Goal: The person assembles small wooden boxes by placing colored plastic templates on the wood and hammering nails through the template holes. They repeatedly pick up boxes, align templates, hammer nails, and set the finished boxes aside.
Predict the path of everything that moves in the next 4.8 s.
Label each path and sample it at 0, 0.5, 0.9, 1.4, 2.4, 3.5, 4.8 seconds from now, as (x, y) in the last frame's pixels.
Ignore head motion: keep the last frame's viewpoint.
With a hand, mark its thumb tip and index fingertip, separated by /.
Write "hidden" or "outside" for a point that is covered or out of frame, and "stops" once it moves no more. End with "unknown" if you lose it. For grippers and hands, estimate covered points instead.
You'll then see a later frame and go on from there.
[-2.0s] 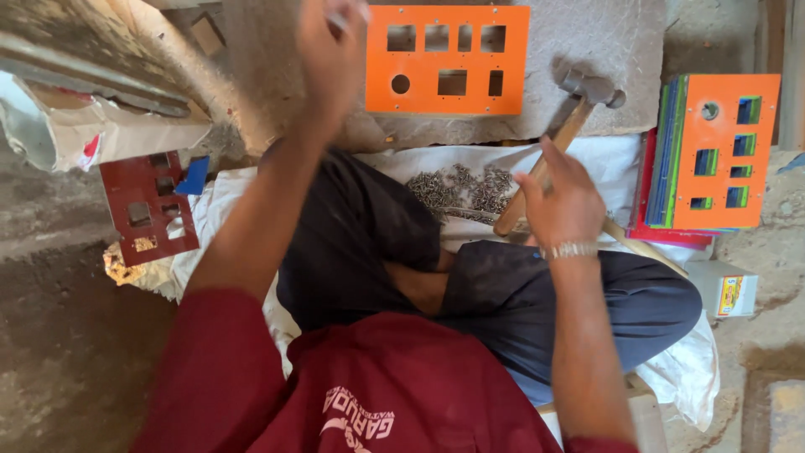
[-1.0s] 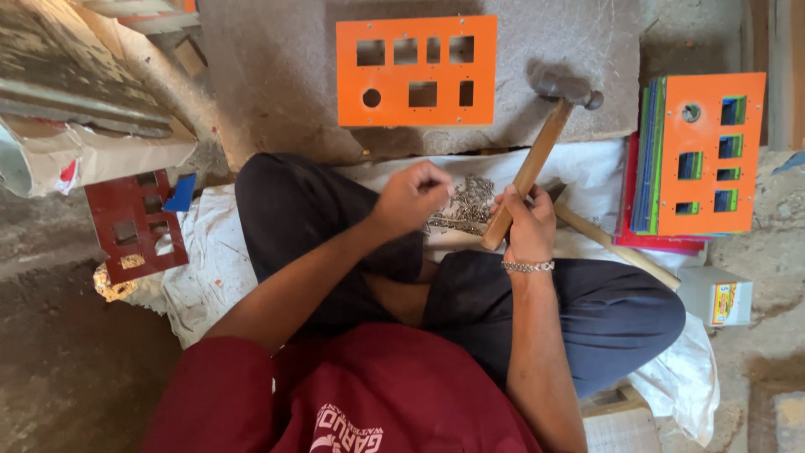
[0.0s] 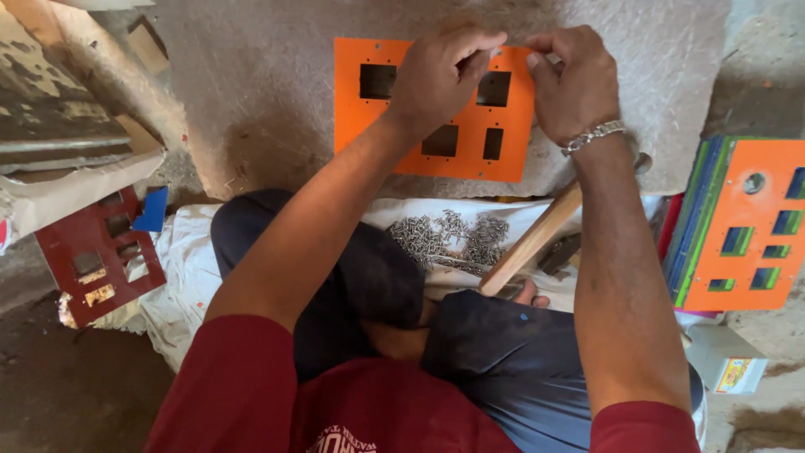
ball-peen hammer with wooden handle: (560, 211) (560, 211) (575, 199) (530, 137) (527, 131) (544, 178) (578, 235)
wooden box with orange cut-out plate: (434, 111) (435, 114) (429, 112) (419, 125) (419, 125) (418, 124) (455, 116)
small metal nail: (508, 47) (513, 52) (511, 53) (493, 67) (489, 72) hidden hidden
left hand: (488, 56)/(501, 40) (491, 62)/(503, 53) (487, 63)/(498, 58) (486, 67)/(471, 3) (487, 71)/outside (460, 83)/(463, 33) (433, 225)/(437, 226)
right hand: (533, 65)/(533, 50) (549, 196)/(607, 178) (532, 236)/(539, 225) (508, 212)/(546, 169) (506, 207)/(540, 163) (506, 248)/(544, 214) (547, 265)/(589, 229)

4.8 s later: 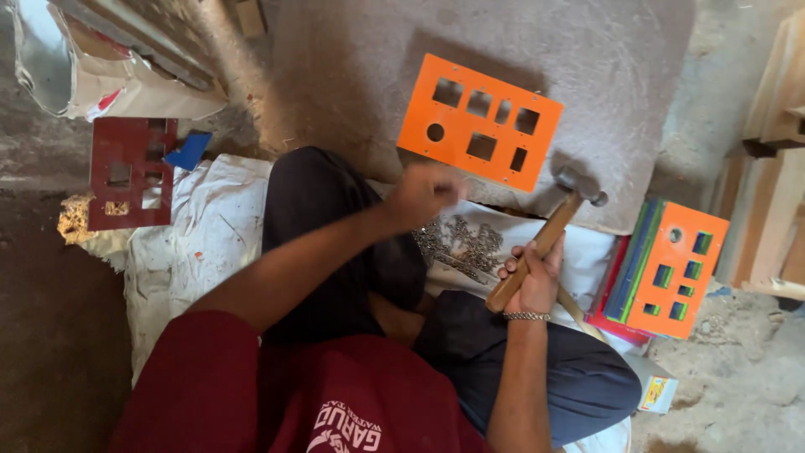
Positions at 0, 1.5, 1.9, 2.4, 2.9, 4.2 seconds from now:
ball-peen hammer with wooden handle: (555, 226) (497, 95) (481, 83) (486, 78) (471, 82) (578, 174)
wooden box with orange cut-out plate: (481, 122) (481, 122) (481, 122) (481, 122) (482, 115) (478, 93)
left hand: (458, 188)/(460, 191) (455, 59)/(453, 25) (451, 57)/(441, 16) (449, 57)/(436, 7) (436, 61)/(435, 24) (448, 168)/(451, 155)
right hand: (530, 245)/(561, 227) (480, 157)/(505, 119) (471, 143)/(492, 103) (476, 139)/(500, 97) (483, 135)/(507, 99) (539, 215)/(586, 188)

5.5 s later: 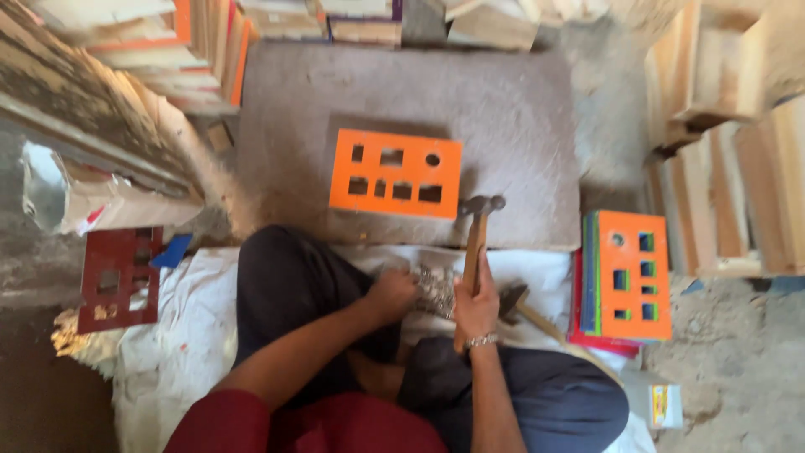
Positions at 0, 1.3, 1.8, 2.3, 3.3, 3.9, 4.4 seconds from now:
ball-peen hammer with wooden handle: (477, 245) (481, 249) (485, 238) (470, 170) (464, 159) (447, 169) (457, 179)
left hand: (414, 298)/(414, 293) (429, 139)/(433, 133) (436, 144)/(438, 142) (433, 146)/(430, 122) (432, 145)/(417, 114) (422, 147)/(417, 124) (422, 148)/(418, 127)
right hand: (459, 274)/(489, 243) (464, 269)/(491, 250) (461, 271)/(492, 247) (457, 220)/(475, 187) (454, 209)/(469, 176) (456, 208)/(468, 183) (450, 226)/(461, 190)

